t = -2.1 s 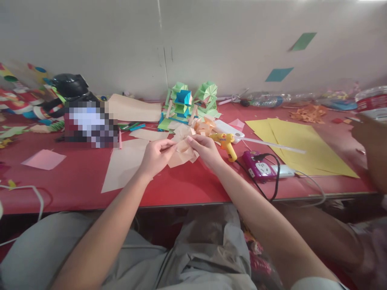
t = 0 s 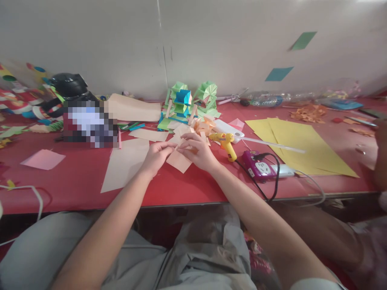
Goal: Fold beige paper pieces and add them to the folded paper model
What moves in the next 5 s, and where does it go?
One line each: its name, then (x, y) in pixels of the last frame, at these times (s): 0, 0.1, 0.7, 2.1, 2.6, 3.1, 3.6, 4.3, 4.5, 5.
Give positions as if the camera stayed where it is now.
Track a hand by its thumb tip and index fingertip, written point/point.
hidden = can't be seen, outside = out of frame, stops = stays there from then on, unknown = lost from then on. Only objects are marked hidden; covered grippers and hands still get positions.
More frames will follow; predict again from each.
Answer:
left hand: (177, 147)/(179, 145) (176, 148)/(179, 145) (182, 150)/(180, 147) (178, 149)/(179, 145) (175, 146)/(175, 143) (174, 145)/(173, 143) (173, 144)/(172, 141) (172, 145)/(172, 142) (175, 146)/(174, 143) (177, 148)/(178, 145)
right hand: (180, 150)/(179, 150) (180, 150)/(179, 150) (181, 147)/(181, 149) (186, 139)/(189, 138) (186, 139)/(185, 143) (191, 133)/(188, 141) (186, 138)/(187, 145) (192, 131)/(189, 144) (183, 140)/(186, 150) (187, 137)/(191, 149)

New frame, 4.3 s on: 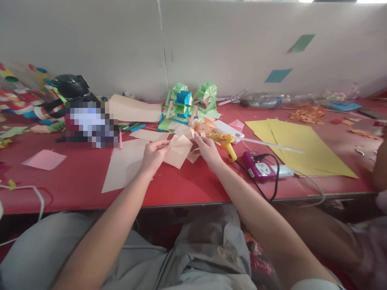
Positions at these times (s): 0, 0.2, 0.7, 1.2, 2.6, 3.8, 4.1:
left hand: (173, 146)/(172, 143) (175, 147)/(174, 143) (178, 149)/(178, 145) (180, 149)/(179, 152) (179, 146)/(175, 152) (183, 148)/(182, 147) (185, 149)/(185, 148)
right hand: (193, 132)/(189, 145) (184, 141)/(186, 151) (187, 138)/(192, 150) (186, 139)/(195, 151) (184, 140)/(187, 150) (185, 141)/(183, 145) (185, 141)/(186, 147)

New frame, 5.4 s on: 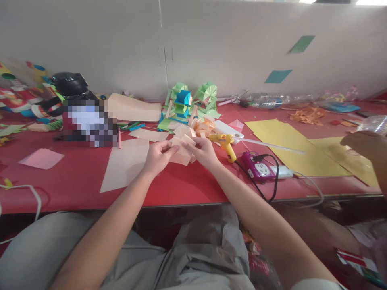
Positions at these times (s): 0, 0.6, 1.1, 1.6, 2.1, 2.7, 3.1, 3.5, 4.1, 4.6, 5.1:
creased beige origami paper: (181, 150) (181, 150) (180, 149) (178, 136) (178, 139) (178, 144) (179, 142) (178, 142) (181, 142) (185, 145) (186, 145)
left hand: (181, 146)/(178, 152) (179, 146)/(177, 149) (180, 147)/(180, 144) (172, 138)/(170, 135) (176, 146)/(174, 138) (175, 147)/(172, 139) (174, 147)/(172, 139) (176, 149)/(173, 139) (174, 145)/(173, 138) (178, 148)/(181, 140) (179, 151)/(185, 143)
right hand: (182, 142)/(190, 151) (189, 137)/(189, 146) (186, 141)/(185, 142) (184, 146)/(180, 146) (184, 143)/(184, 133) (186, 143)/(186, 140) (185, 146)/(181, 144) (184, 149)/(175, 146) (179, 151)/(178, 140) (190, 143)/(192, 136) (192, 143)/(192, 139)

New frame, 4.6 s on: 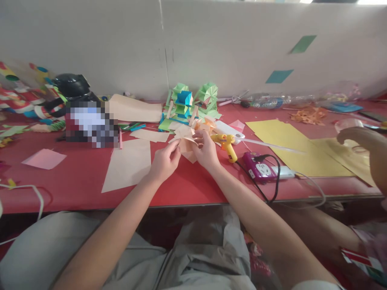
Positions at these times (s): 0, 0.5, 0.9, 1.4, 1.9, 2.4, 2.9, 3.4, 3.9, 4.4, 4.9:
creased beige origami paper: (186, 145) (187, 145) (180, 138) (185, 145) (185, 145) (184, 146) (184, 145) (184, 146) (182, 143) (185, 144) (181, 142)
right hand: (191, 143)/(193, 136) (193, 143)/(192, 139) (185, 143)/(187, 134) (185, 143)/(184, 135) (188, 143)/(182, 132) (182, 150)/(181, 148) (184, 149)/(182, 149) (184, 147)/(184, 142) (182, 149)/(185, 144) (186, 150)/(184, 146) (182, 146)/(186, 129)

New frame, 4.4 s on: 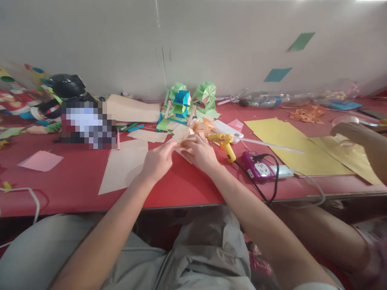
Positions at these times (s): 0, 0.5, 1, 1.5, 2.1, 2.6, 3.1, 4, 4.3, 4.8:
creased beige origami paper: (183, 144) (178, 142) (179, 143) (177, 141) (176, 140) (176, 141) (179, 142) stops
left hand: (172, 149)/(178, 144) (175, 146)/(174, 142) (177, 147)/(175, 144) (174, 145)/(172, 142) (172, 144)/(169, 142) (173, 144)/(170, 142) (177, 147)/(175, 142) stops
right hand: (183, 151)/(181, 146) (179, 146)/(183, 129) (182, 141)/(185, 144) (180, 142)/(185, 149) (186, 136)/(186, 146) (184, 139)/(187, 148) (178, 143)/(183, 150) (182, 139)/(186, 149) stops

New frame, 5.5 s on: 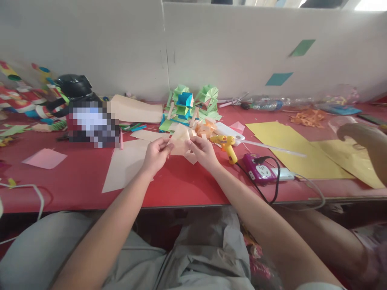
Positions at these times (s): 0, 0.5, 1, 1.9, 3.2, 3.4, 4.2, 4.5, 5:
creased beige origami paper: (180, 141) (180, 145) (181, 146) (181, 146) (179, 149) (180, 145) (179, 147) (183, 150) (181, 147)
left hand: (176, 144)/(175, 143) (173, 140)/(179, 145) (183, 150)/(178, 141) (183, 149)/(179, 143) (175, 146)/(174, 144) (175, 145)/(171, 142) (177, 147)/(174, 141) (179, 147)/(176, 141) (176, 144)/(173, 143)
right hand: (186, 140)/(186, 146) (183, 145)/(189, 154) (180, 151)/(185, 152) (180, 149)/(185, 150) (179, 154)/(175, 145) (177, 155)/(178, 142) (189, 147)/(184, 140) (192, 142)/(192, 136) (183, 146)/(187, 148)

